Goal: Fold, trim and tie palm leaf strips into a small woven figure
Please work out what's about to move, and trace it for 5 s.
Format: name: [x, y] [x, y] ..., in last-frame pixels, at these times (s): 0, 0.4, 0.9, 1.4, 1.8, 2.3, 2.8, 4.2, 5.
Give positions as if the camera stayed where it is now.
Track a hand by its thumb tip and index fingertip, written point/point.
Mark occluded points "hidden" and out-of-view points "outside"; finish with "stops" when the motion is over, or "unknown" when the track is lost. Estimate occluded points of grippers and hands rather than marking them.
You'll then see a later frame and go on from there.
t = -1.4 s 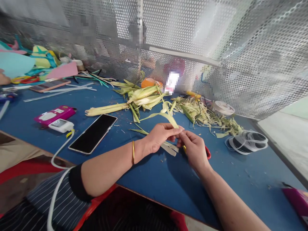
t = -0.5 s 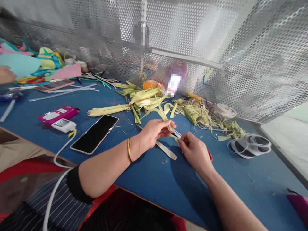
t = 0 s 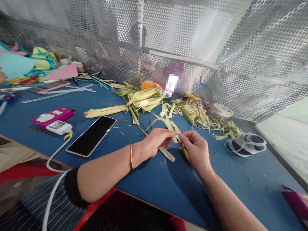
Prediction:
bunch of pale green leaf strips: [169, 126] [170, 128] [171, 126] [168, 130] [159, 125] [162, 129] [169, 136] [167, 129] [174, 135]
single pale leaf strip: [165, 152] [165, 152] [165, 152] [165, 152] [161, 147] [181, 122] [168, 123] hidden hidden
left hand: [179, 133]/[177, 136] [177, 132]/[175, 134] [179, 132]/[179, 136] [170, 125]/[174, 128] [160, 117]/[160, 118] [163, 121]/[167, 122] [175, 134]/[182, 134] [168, 123]/[174, 125] [181, 131]/[180, 139]
right hand: [178, 133]/[181, 139] [177, 135]/[177, 139] [175, 136]/[176, 147] [174, 139]/[175, 150] [163, 152]/[167, 149] [183, 131]/[184, 141] [175, 135]/[178, 146] [174, 137]/[175, 140] [180, 133]/[178, 129]

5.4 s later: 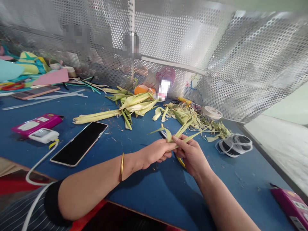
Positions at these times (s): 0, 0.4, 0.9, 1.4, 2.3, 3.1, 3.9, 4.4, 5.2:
bunch of pale green leaf strips: [176, 138] [175, 140] [179, 139] [182, 139] [182, 134] [186, 134] [168, 143] [175, 137] [190, 128]
left hand: [181, 144]/[178, 152] [182, 152]/[174, 156] [182, 148]/[176, 154] [177, 146]/[170, 152] [170, 140]/[167, 146] [181, 139]/[170, 151] [167, 122]/[175, 145] [171, 142]/[168, 148] [196, 123]/[197, 138]
right hand: [173, 136]/[174, 142] [167, 145]/[166, 148] [181, 131]/[176, 130] [184, 130]/[182, 138] [194, 126]/[194, 128] [174, 135]/[172, 140] [196, 128]/[196, 132] [202, 126]/[203, 130] [191, 128]/[190, 133]

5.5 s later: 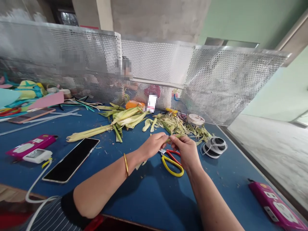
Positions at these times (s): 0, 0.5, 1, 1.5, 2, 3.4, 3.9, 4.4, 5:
bunch of pale green leaf strips: [167, 141] [141, 157] [141, 166] [140, 168] [140, 168] [143, 173] [144, 175] [142, 172] [139, 164]
red and yellow handled scissors: [169, 160] [169, 160] [169, 160] [169, 160] [169, 160] [169, 160] [169, 160] [164, 155] [185, 174]
black and white ribbon spool: [215, 146] [215, 146] [206, 147] [207, 144] [187, 144] stops
thin white tying thread: hidden hidden hidden hidden hidden [198, 157] [178, 151] [163, 150] [159, 142]
left hand: [169, 136]/[165, 144] [161, 137]/[160, 144] [152, 137]/[151, 138] [152, 138]/[152, 139] [153, 139]/[152, 140] [157, 144]/[157, 145] [163, 150]/[163, 154] [158, 147]/[157, 150] [151, 139]/[151, 142]
right hand: [170, 136]/[170, 138] [170, 134]/[168, 135] [211, 146]/[206, 143] [212, 150]/[211, 151] [211, 155]/[208, 155] [203, 170]/[198, 171] [171, 161]/[168, 163] [168, 165]/[165, 161] [184, 179]/[183, 166]

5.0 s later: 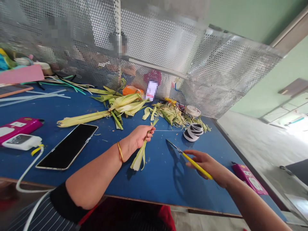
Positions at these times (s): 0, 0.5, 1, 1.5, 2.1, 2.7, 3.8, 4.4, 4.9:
bunch of pale green leaf strips: [141, 151] [142, 152] [140, 151] [139, 151] [136, 148] [143, 151] [162, 125] [166, 129] [134, 134]
red and yellow handled scissors: [189, 158] [190, 155] [181, 159] [183, 160] stops
black and white ribbon spool: [193, 132] [193, 132] [193, 132] [191, 132] [202, 139] [208, 137] stops
left hand: [153, 127]/[154, 130] [154, 127]/[155, 130] [153, 123]/[153, 126] [157, 125]/[156, 129] [157, 122]/[155, 127] [159, 127]/[159, 131] [158, 125]/[159, 129] [163, 127]/[163, 134] [163, 140]/[160, 145]
right hand: [184, 163]/[181, 152] [187, 145]/[180, 150] [180, 159]/[181, 150] [186, 128]/[196, 124] [197, 119]/[198, 116] [163, 128]/[163, 133] [171, 127]/[171, 131] [166, 129]/[168, 133] [167, 133]/[166, 138]

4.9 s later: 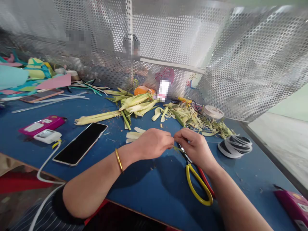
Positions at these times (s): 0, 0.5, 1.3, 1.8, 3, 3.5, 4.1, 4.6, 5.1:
bunch of pale green leaf strips: [140, 135] [171, 127] [134, 140] [180, 139] [182, 144] [147, 163] [149, 164] [152, 160] [154, 160]
thin white tying thread: [174, 139] [168, 133] hidden hidden hidden [167, 136] [169, 136] [171, 136] hidden
left hand: [171, 145]/[168, 151] [165, 127]/[168, 133] [165, 135]/[165, 139] [175, 138]/[175, 146] [174, 143]/[175, 151] [172, 134]/[167, 139] [171, 135]/[170, 141] [171, 133]/[173, 135] [170, 134]/[173, 135]
right hand: [176, 137]/[176, 143] [169, 138]/[168, 143] [170, 140]/[169, 148] [181, 133]/[183, 136] [175, 135]/[176, 140] [174, 136]/[169, 140] [174, 134]/[172, 139] [174, 133]/[174, 136] [166, 138]/[166, 144]

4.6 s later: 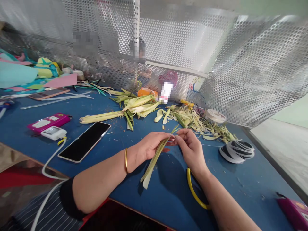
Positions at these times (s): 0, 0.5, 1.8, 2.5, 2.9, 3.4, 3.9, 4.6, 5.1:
bunch of pale green leaf strips: [154, 160] [155, 161] [149, 165] [149, 168] [150, 170] [151, 174] [150, 175] [148, 173] [149, 171]
thin white tying thread: [173, 138] hidden [168, 140] [167, 140] [167, 140] [168, 142] [168, 140] [167, 139] [168, 143]
left hand: [173, 135]/[175, 137] [172, 135]/[175, 137] [166, 136]/[166, 138] [166, 140]/[166, 142] [168, 140]/[166, 142] [171, 143]/[167, 147] [172, 146]/[168, 150] [170, 142]/[168, 146] [169, 143]/[167, 142]
right hand: [177, 135]/[176, 137] [168, 140]/[168, 145] [172, 143]/[171, 148] [171, 143]/[170, 147] [170, 142]/[169, 148] [171, 140]/[170, 143] [170, 139]/[168, 141] [171, 143]/[172, 148] [168, 147]/[169, 151]

